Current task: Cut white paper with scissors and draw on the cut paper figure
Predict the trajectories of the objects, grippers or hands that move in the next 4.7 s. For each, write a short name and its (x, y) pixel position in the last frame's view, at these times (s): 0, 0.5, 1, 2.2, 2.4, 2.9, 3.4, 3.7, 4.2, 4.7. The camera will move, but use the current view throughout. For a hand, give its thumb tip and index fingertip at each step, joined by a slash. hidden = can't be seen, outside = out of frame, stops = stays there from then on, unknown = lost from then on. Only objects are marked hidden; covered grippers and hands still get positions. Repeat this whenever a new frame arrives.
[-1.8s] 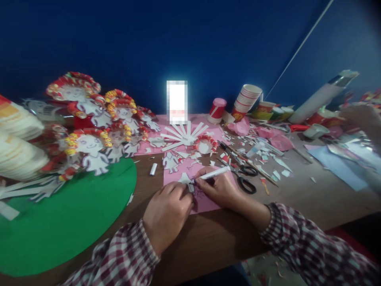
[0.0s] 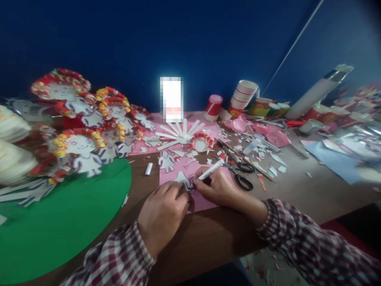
white marker pen: (210, 170) (210, 170) (218, 160) (207, 167) stops
right hand: (195, 180)/(196, 183) (196, 181)/(197, 184) (201, 166)/(200, 163) (192, 175)/(194, 180) (192, 175)/(194, 181) stops

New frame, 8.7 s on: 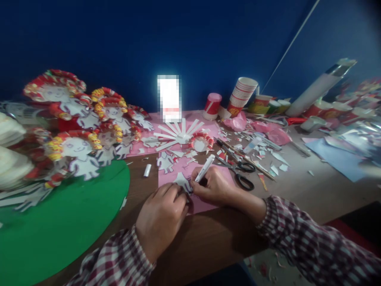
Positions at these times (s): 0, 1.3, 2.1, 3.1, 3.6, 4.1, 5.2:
white marker pen: (204, 170) (205, 169) (205, 168) (212, 199) (212, 199) (207, 181) (219, 168)
right hand: (192, 184)/(193, 187) (192, 183)/(194, 186) (192, 183)/(194, 186) (196, 196)/(194, 193) (199, 191)/(198, 191) (206, 173)/(197, 164) (201, 175)/(198, 173)

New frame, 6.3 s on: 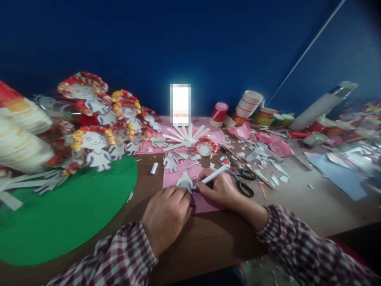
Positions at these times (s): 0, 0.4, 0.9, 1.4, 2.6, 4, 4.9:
white marker pen: (213, 176) (212, 175) (212, 176) (211, 175) (211, 175) (224, 163) (225, 171)
right hand: (199, 183)/(199, 185) (198, 183)/(199, 185) (198, 184)/(199, 186) (198, 185)/(200, 187) (198, 186)/(200, 189) (207, 167)/(207, 171) (213, 166)/(206, 164)

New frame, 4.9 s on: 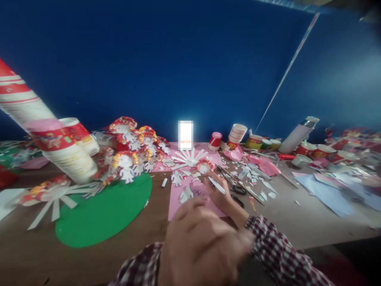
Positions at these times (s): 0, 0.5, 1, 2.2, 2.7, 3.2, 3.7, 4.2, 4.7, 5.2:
white marker pen: (216, 184) (217, 187) (216, 186) (218, 178) (211, 185) (209, 191) (208, 193) stops
right hand: (207, 180)/(203, 179) (208, 181)/(203, 180) (206, 183)/(203, 179) (204, 183)/(203, 184) (199, 193)/(200, 195) (197, 196)/(198, 199) (196, 197)/(198, 199) (197, 199)/(198, 201) stops

